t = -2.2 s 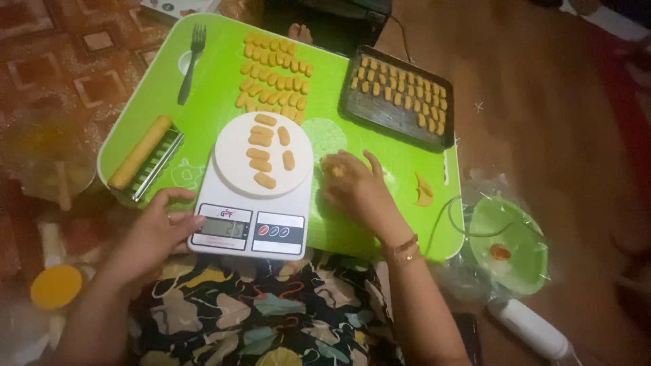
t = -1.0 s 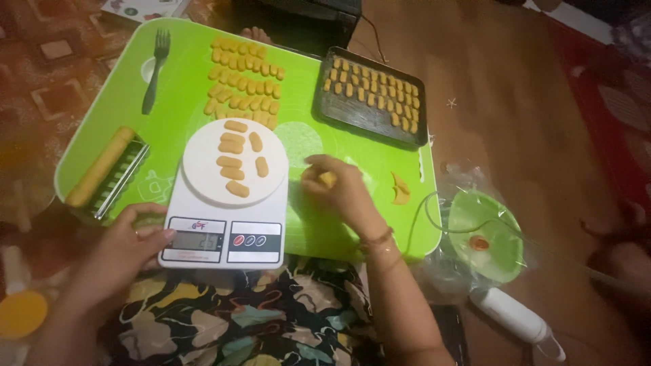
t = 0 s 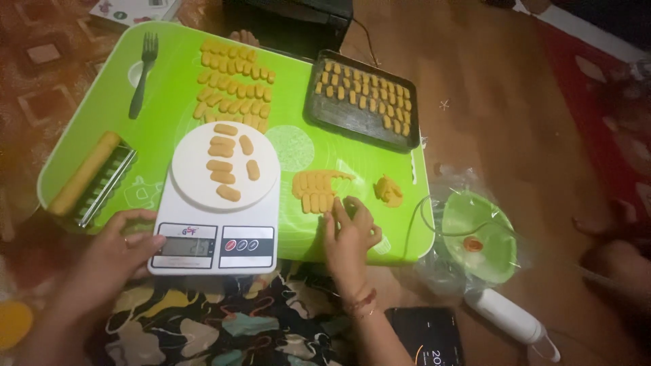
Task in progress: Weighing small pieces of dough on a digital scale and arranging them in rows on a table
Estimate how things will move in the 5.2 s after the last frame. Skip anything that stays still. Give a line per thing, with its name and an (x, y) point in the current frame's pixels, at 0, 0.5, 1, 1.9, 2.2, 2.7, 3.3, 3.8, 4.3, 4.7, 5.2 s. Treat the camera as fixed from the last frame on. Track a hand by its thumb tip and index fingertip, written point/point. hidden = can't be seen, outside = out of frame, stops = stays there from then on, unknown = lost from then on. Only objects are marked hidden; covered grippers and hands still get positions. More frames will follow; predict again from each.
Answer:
small oblong dough piece: (330, 203) (329, 205) (317, 223) (274, 269) (274, 271) (286, 283) hidden hidden (205, 186) stops
left hand: (161, 236)/(159, 221) (162, 240)/(158, 222) (161, 230)/(151, 221) (266, 267)/(268, 267) (265, 269)/(265, 271) (283, 286)/(284, 268) (278, 280)/(285, 279) (208, 197)/(202, 186) (172, 175)/(167, 161) (106, 201)/(102, 186) (116, 211)/(119, 198)
right hand: (326, 216)/(330, 202) (321, 211)/(329, 204) (318, 225)/(323, 204) (268, 279)/(277, 255) (267, 286)/(278, 251) (270, 283)/(268, 273) (266, 282)/(258, 265) (307, 238)/(310, 221) (343, 221)/(343, 214) (322, 218)/(332, 206) (316, 219)/(331, 201)

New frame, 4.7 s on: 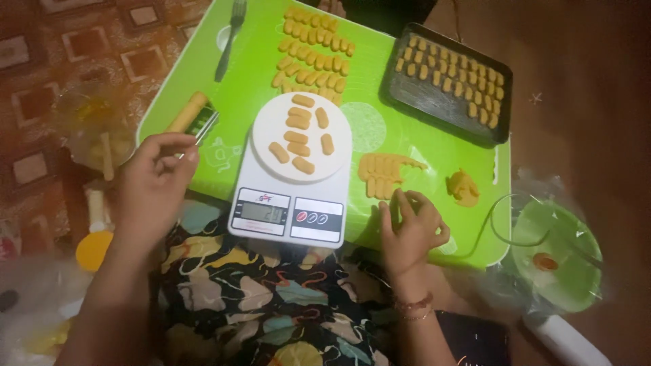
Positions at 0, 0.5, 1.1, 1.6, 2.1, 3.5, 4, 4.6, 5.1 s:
small oblong dough piece: (389, 189) (389, 189) (389, 189) (394, 187) (392, 193) (345, 261) (342, 252) (303, 181) (272, 126)
left hand: (192, 156)/(190, 141) (201, 166)/(204, 154) (204, 171)/(210, 163) (199, 171)/(204, 162) (275, 195)/(283, 179) (362, 269)/(360, 276) (355, 259)/(352, 269) (268, 132)/(276, 133) (277, 125)/(272, 133)
right hand: (383, 203)/(396, 192) (377, 203)/(395, 187) (378, 210)/(403, 184) (384, 196)/(414, 174) (388, 205)/(419, 173) (349, 265)/(339, 247) (342, 258)/(340, 243) (370, 236)/(379, 214) (382, 225)/(388, 207)

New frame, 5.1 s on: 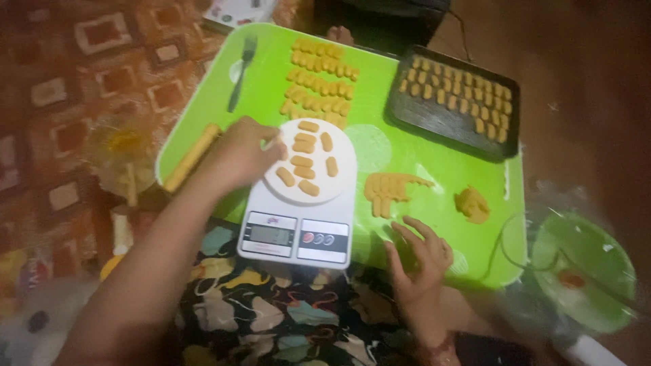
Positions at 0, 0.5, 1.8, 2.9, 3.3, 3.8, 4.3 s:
small oblong dough piece: (386, 207) (386, 207) (386, 214) (339, 267) stops
left hand: (282, 149)/(279, 156) (255, 169)/(261, 152) (300, 227)/(309, 206) (335, 270)/(343, 265) (337, 277)/(345, 274) (346, 294)/(356, 282) (331, 274)/(341, 273)
right hand: (387, 244)/(393, 225) (375, 226)/(389, 210) (385, 224)/(401, 201) (340, 283)/(358, 246) (338, 286)/(355, 251) (337, 297)/(344, 264) (333, 280)/(338, 259)

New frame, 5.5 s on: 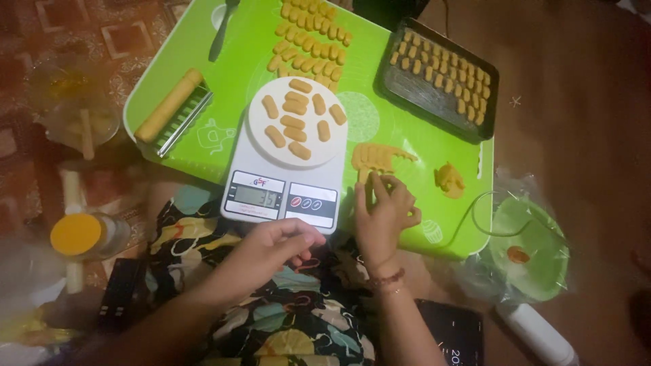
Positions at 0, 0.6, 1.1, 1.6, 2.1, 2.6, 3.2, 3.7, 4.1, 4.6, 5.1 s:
small oblong dough piece: (363, 177) (360, 176) (358, 182) (346, 237) (349, 245) hidden hidden (322, 150) stops
left hand: (313, 234)/(323, 236) (305, 232)/(318, 233) (302, 227)/(315, 222) (334, 230)/(335, 219) (336, 235)/(333, 242) (347, 249)/(353, 262) (340, 248)/(347, 257) (291, 219)/(318, 223) (285, 217)/(307, 220) (309, 241)/(328, 243) (308, 242)/(328, 247)
right hand: (358, 185)/(369, 175) (353, 183)/(366, 169) (355, 186)/(377, 168) (335, 249)/(352, 207) (337, 249)/(341, 229) (329, 261)/(336, 230) (328, 250)/(324, 233) (317, 158)/(322, 142) (412, 155)/(409, 148) (389, 178)/(395, 173) (382, 176)/(389, 179)

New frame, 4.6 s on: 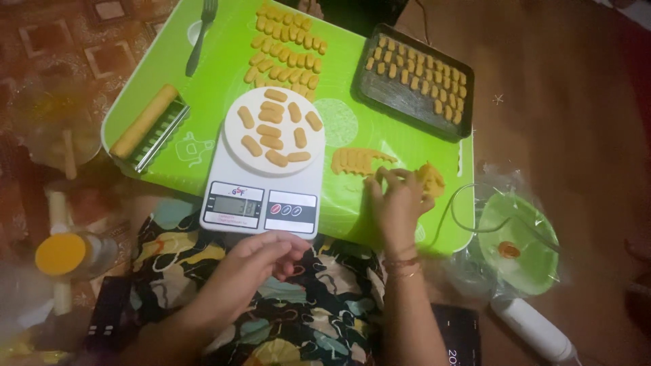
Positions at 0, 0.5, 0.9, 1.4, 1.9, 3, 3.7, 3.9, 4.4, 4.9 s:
small oblong dough piece: hidden hidden hidden hidden (364, 164) (321, 253) (329, 271) (331, 273) (333, 272) hidden
left hand: (288, 246)/(308, 248) (288, 248)/(308, 252) (285, 246)/(303, 249) (283, 245)/(299, 250) (282, 245)/(297, 251) (315, 243)/(319, 246) (326, 268)/(331, 276) (327, 270)/(331, 279) (326, 271)/(332, 270) (297, 252)/(316, 256)
right hand: (370, 180)/(376, 175) (361, 178)/(368, 181) (381, 169)/(373, 188) (368, 170)/(366, 162) (365, 162)/(385, 148) (319, 270)/(318, 235) (321, 286)/(320, 259) (323, 287)/(323, 263) (317, 279)/(313, 264) (333, 209)/(336, 197)

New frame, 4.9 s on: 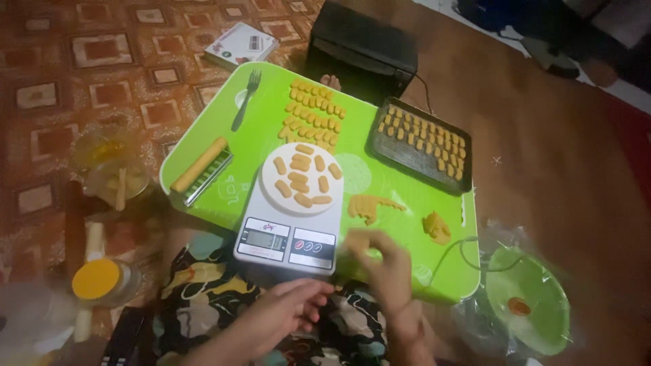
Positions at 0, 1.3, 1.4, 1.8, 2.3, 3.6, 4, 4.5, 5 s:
small oblong dough piece: hidden hidden hidden (369, 208) (369, 208) (377, 209) (361, 234) (335, 275) (326, 283)
left hand: (315, 286)/(331, 292) (309, 293)/(314, 296) (306, 290)/(312, 293) (311, 293)/(318, 300) (307, 295)/(314, 301) (300, 289)/(310, 293) (331, 263)/(336, 252) (328, 275)/(335, 265) (331, 284)/(335, 293)
right hand: (349, 247)/(352, 237) (343, 190)/(340, 189) (363, 193)/(360, 188) (377, 222)/(378, 214) (370, 217)/(369, 208) (378, 203)/(384, 192) (336, 262)/(335, 236) (332, 282)/(334, 267) (322, 290)/(323, 274)

